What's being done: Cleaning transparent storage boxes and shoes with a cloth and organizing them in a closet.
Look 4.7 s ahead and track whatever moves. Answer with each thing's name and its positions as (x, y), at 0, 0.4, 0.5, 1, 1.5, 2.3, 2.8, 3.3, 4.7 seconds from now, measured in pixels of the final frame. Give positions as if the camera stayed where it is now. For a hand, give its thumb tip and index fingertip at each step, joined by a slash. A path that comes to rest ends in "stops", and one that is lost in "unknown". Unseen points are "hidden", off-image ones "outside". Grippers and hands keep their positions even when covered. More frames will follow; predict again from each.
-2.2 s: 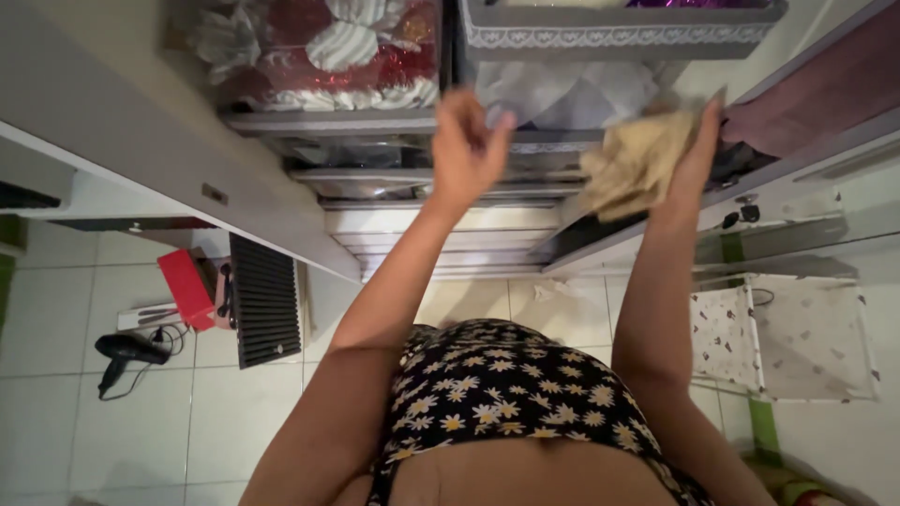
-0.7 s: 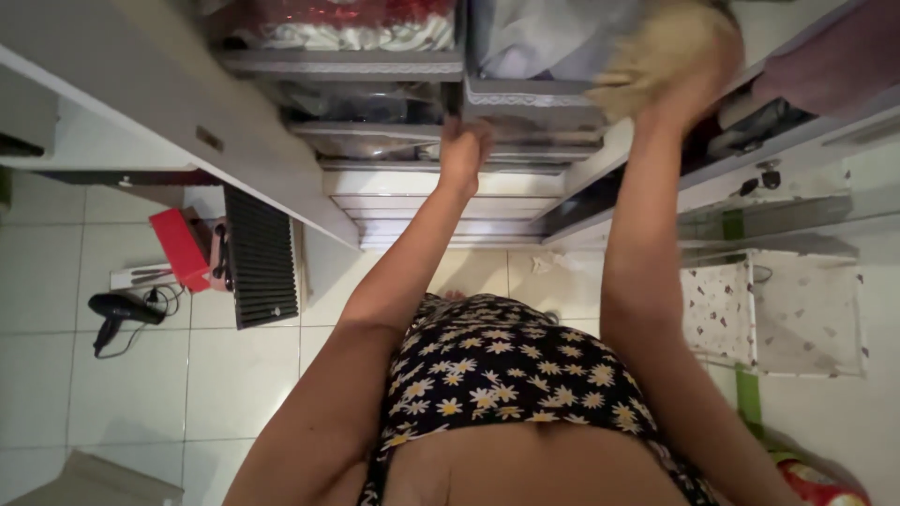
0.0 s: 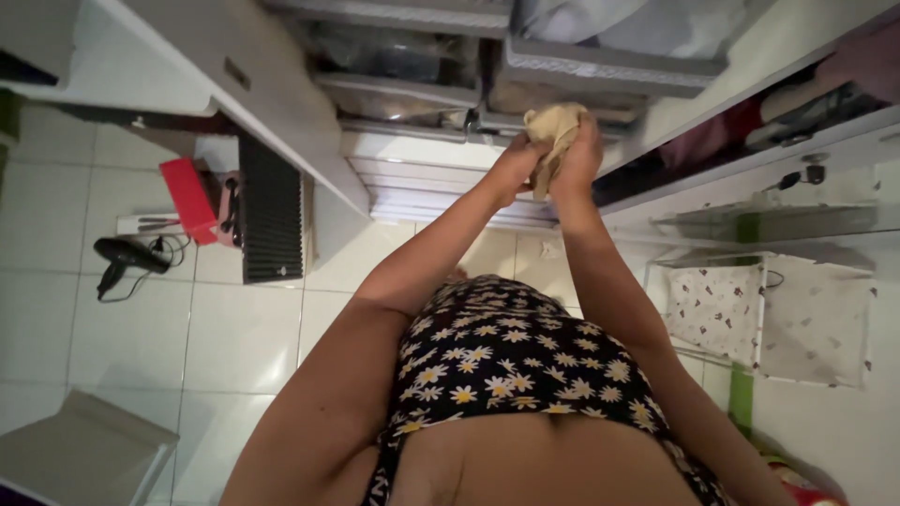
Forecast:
beige cleaning cloth: (553, 141) (505, 193) (492, 207) (451, 246) (423, 213) (431, 189) (441, 199) (490, 218) (568, 174)
left hand: (549, 143)/(546, 137) (495, 189)/(499, 193) (483, 202)/(488, 203) (433, 239)/(442, 235) (358, 169)/(381, 167) (350, 111)/(373, 90) (371, 116)/(396, 115) (461, 134)/(467, 149) (470, 135)/(494, 121)
right hand: (590, 116)/(581, 109) (538, 162)/(523, 160) (523, 175)/(505, 174) (479, 221)/(467, 214) (442, 183)/(432, 177) (442, 160)/(436, 161) (451, 166)/(447, 167) (512, 202)/(507, 196) (605, 147)/(577, 137)

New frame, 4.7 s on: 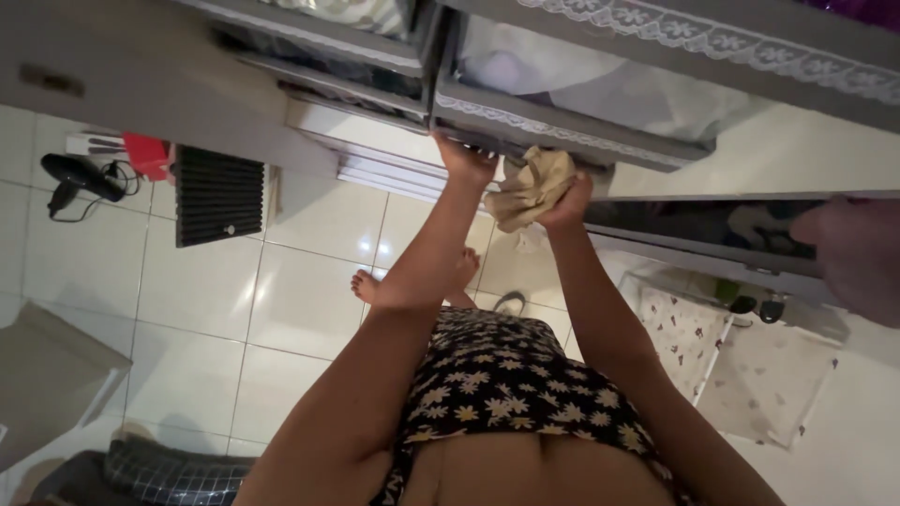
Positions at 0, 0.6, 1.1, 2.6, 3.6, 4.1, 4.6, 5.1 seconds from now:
beige cleaning cloth: (530, 188) (520, 199) (516, 184) (584, 276) (819, 269) (796, 267) (709, 188) (695, 174)
left hand: (430, 124)/(463, 109) (501, 123)/(514, 123) (412, 110)/(416, 102) (586, 251)/(602, 197) (837, 283)/(878, 231) (795, 279)/(819, 224) (676, 181)/(678, 155) (651, 160)/(654, 130)
right hand: (575, 166)/(548, 148) (554, 178)/(533, 166) (558, 161)/(533, 146) (567, 305)/(658, 320) (830, 298)/outside (815, 302)/outside (698, 205)/(759, 197) (655, 197)/(717, 172)

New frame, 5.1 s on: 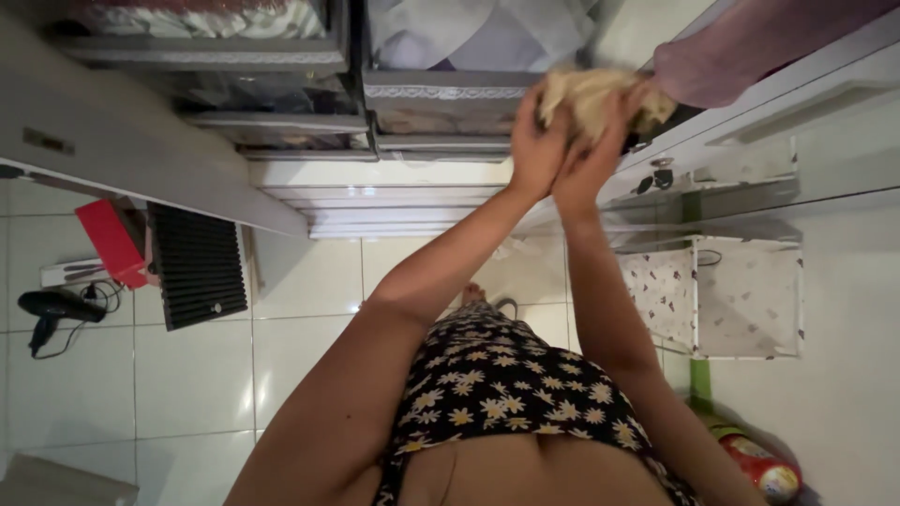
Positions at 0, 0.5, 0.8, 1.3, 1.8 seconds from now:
beige cleaning cloth: (602, 103) (570, 133) outside outside (687, 106)
left hand: (568, 105)/(562, 85) (572, 129)/(562, 120) outside outside (667, 106)/(680, 46)
right hand: (580, 128)/(614, 92) (570, 150)/(601, 116) outside outside (690, 135)/(762, 111)

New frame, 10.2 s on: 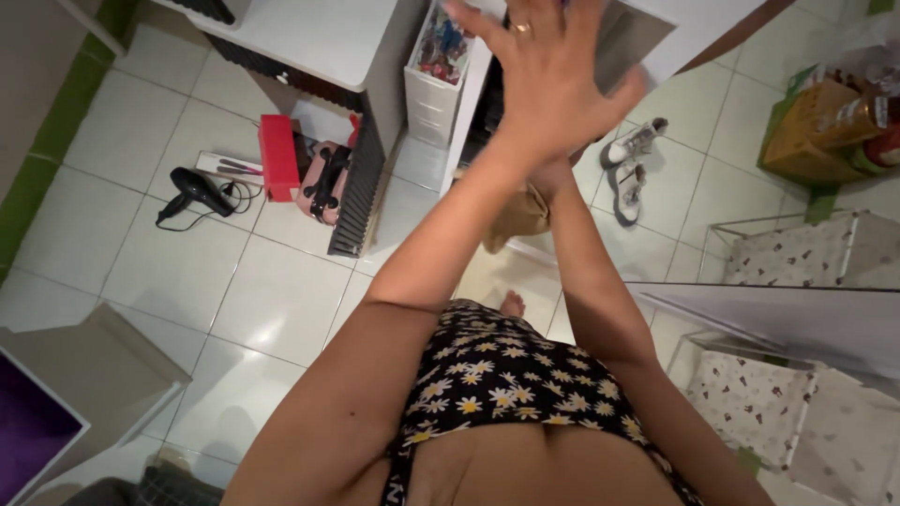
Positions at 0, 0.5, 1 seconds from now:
beige cleaning cloth: (517, 215) (489, 200) (483, 201)
right hand: (508, 124)/(508, 120) (512, 125)/(499, 118) (499, 114)/(557, 100)

